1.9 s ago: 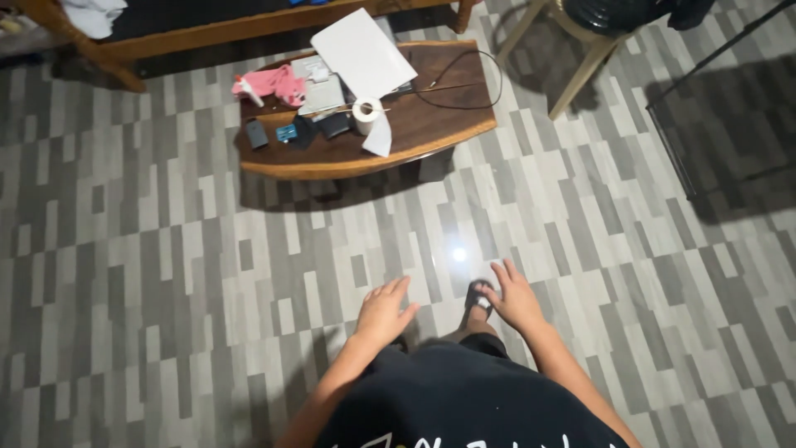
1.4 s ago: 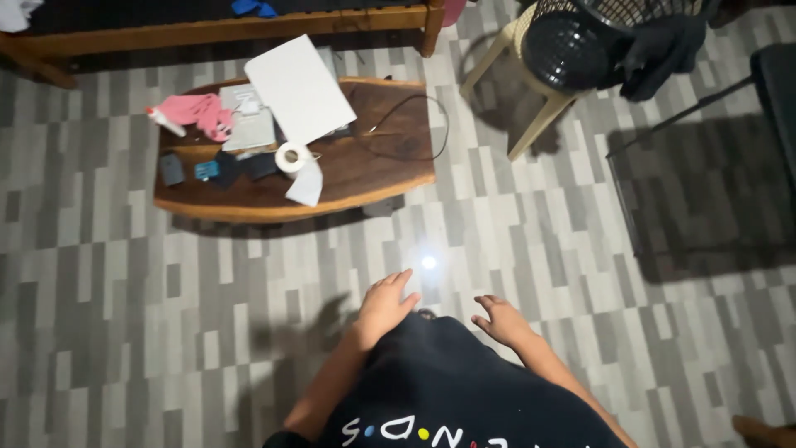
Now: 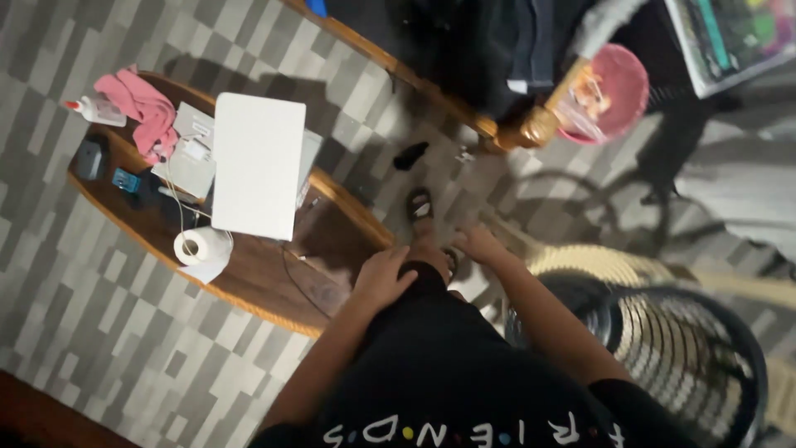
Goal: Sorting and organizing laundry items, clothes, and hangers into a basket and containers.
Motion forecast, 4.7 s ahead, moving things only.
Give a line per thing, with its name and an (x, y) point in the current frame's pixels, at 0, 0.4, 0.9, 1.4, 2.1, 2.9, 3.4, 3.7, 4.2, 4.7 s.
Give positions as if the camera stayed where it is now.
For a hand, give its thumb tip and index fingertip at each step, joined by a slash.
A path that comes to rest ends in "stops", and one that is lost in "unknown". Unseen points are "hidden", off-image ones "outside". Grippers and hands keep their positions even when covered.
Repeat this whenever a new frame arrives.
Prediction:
small black sock: (410, 156) (410, 156) (410, 155) (415, 147) (383, 55) outside outside hidden hidden hidden
navy track pants with light piping: (529, 37) (529, 37) (529, 37) (529, 37) (529, 37) outside outside outside outside outside
left hand: (415, 272)/(406, 245) (425, 185)/(422, 171) (422, 151)/(419, 146) (428, 152)/(424, 147) (376, 11)/(376, 20) outside outside outside outside outside
right hand: (452, 241)/(457, 227) (442, 177)/(449, 174) (426, 152)/(417, 137) (414, 156)/(415, 153) (393, 24)/(393, 28) outside outside outside outside outside

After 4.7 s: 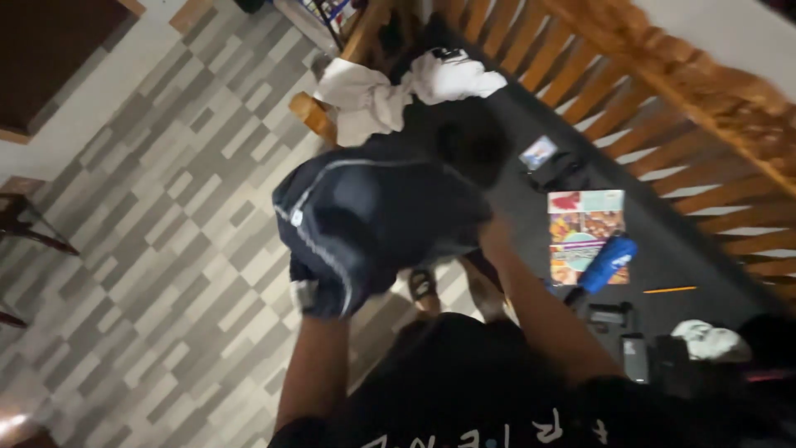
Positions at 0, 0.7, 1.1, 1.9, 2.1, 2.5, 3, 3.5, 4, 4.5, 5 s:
navy track pants with light piping: (373, 224) (394, 109) (380, 130) (380, 83) (381, 85) (413, 265) (496, 378) (587, 388) (631, 421) (678, 426) outside
white shirt with dark trim: (454, 77) (454, 77) (454, 77) (445, 69) (446, 82) (472, 257) (572, 403) (669, 388) (695, 391) (751, 398) outside
pale green cloth: (709, 341) (709, 341) (709, 341) (709, 341) (709, 341) (709, 341) (709, 341) (709, 341) (691, 337) (716, 345) outside
left hand: (318, 223)/(320, 210) (373, 131)/(368, 118) (362, 142)/(370, 132) (363, 76)/(379, 68) (367, 93)/(394, 89) (417, 253)/(439, 258) (560, 424)/(595, 431) outside/(728, 438) (675, 417)/(665, 390) (754, 441)/(745, 422) outside
right hand: (480, 222)/(484, 204) (403, 101)/(402, 104) (435, 102)/(438, 98) (448, 105)/(447, 103) (413, 117)/(409, 113) (455, 293)/(467, 288) (568, 419)/(566, 406) (656, 401)/(652, 389) (683, 346)/(686, 344) (750, 371)/(742, 366) outside

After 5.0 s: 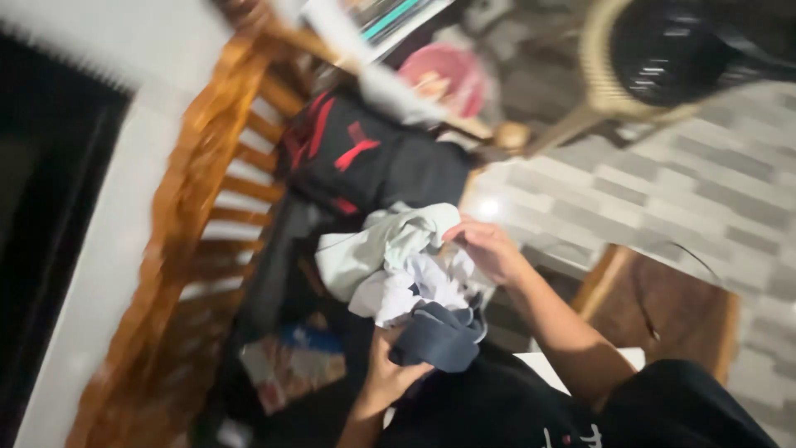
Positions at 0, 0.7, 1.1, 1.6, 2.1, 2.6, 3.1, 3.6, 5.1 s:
navy track pants with light piping: (438, 339) (634, 203) outside (739, 22) (739, 22) (739, 22) (739, 22) (739, 22) hidden
white shirt with dark trim: (404, 289) (699, 129) outside outside outside outside outside outside hidden
pale green cloth: (386, 243) hidden hidden (729, 40) (729, 40) (729, 40) (729, 40) (729, 40) hidden
black plastic laundry basket: (690, 47) (690, 47) (690, 47) (690, 47) (666, 31) (697, 45) (696, 4) outside outside
left hand: (437, 361)/(436, 330) (766, 182)/(773, 161) outside outside outside outside outside/(770, 7) outside outside
right hand: (469, 237)/(449, 240) outside/(787, 135) outside outside outside outside outside outside outside

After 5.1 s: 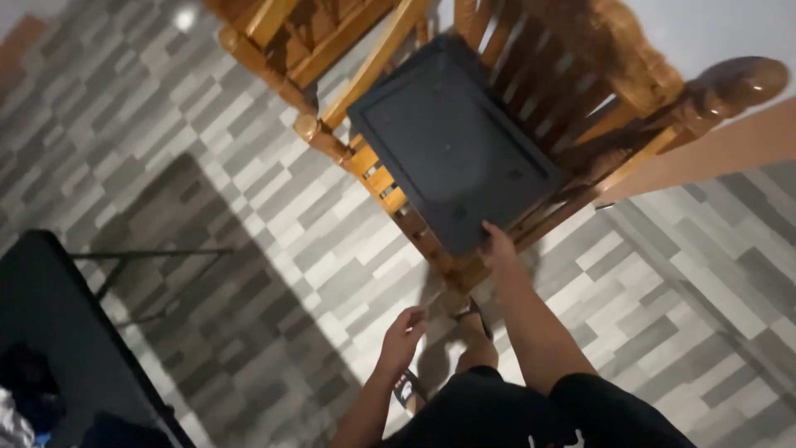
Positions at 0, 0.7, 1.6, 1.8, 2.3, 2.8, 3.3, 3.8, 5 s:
black storage box lid: (454, 147) (340, 210) outside outside outside outside stops
folded dark shirts with green lettering: outside outside outside outside outside outside (190, 355) (287, 322) (473, 229)
left hand: (424, 325)/(422, 310) (371, 318)/(385, 302) outside outside outside outside (138, 382)/(154, 372) (228, 317)/(246, 318) (488, 212)/(489, 210)
right hand: (485, 222)/(484, 224) (436, 284)/(420, 285) outside outside outside/(96, 444) outside (201, 323)/(214, 321) (341, 323)/(341, 319) (450, 254)/(448, 248)

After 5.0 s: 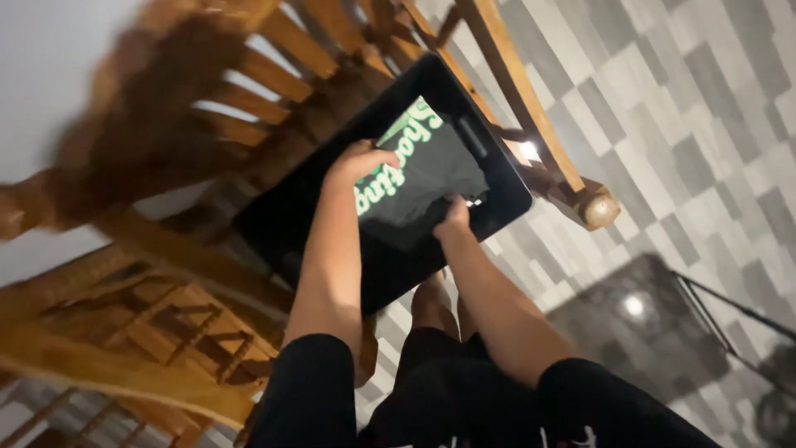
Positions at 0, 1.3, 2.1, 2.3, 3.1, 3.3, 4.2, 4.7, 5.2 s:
folded dark shirts with green lettering: (417, 172) (404, 152) stops
stack of folded gray and white clothes: outside outside outside outside outside outside outside (356, 293) (338, 215)
left hand: (396, 163)/(391, 154) (522, 345)/(533, 329) outside outside outside outside outside (331, 313)/(348, 295) (330, 239)/(314, 230)
right hand: (446, 193)/(437, 192) (596, 435)/(589, 418) outside outside outside outside outside/(565, 437) (404, 249)/(393, 252) (407, 193)/(386, 185)

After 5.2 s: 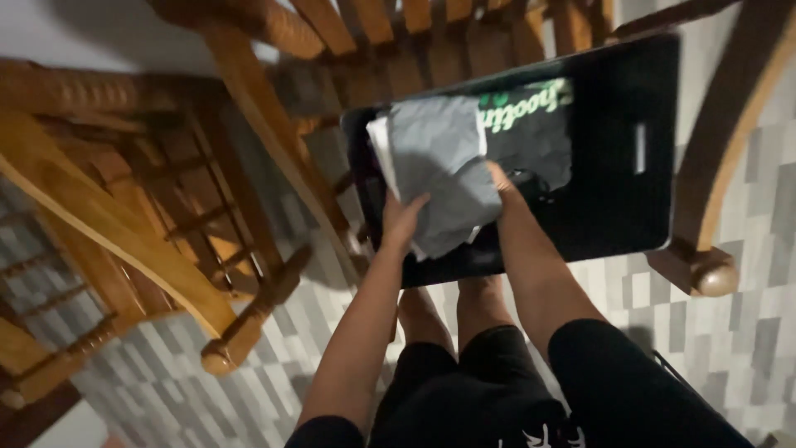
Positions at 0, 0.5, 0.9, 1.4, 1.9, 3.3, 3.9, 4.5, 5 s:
stack of folded gray and white clothes: (438, 172) (432, 158) (436, 150) (448, 165) stops
small folded stack with plaid cloth on top: outside outside outside outside outside outside outside outside (513, 333)
stack of gray bras: outside outside outside outside outside outside outside outside (615, 321)
left hand: (427, 193)/(406, 176) (463, 204)/(463, 155) (457, 198)/(457, 150) outside/(614, 443) outside outside outside outside (515, 362)/(518, 326)
right hand: (495, 181)/(476, 162) (478, 164)/(480, 155) (510, 177)/(506, 162) outside outside outside outside outside (664, 387)/(632, 334)

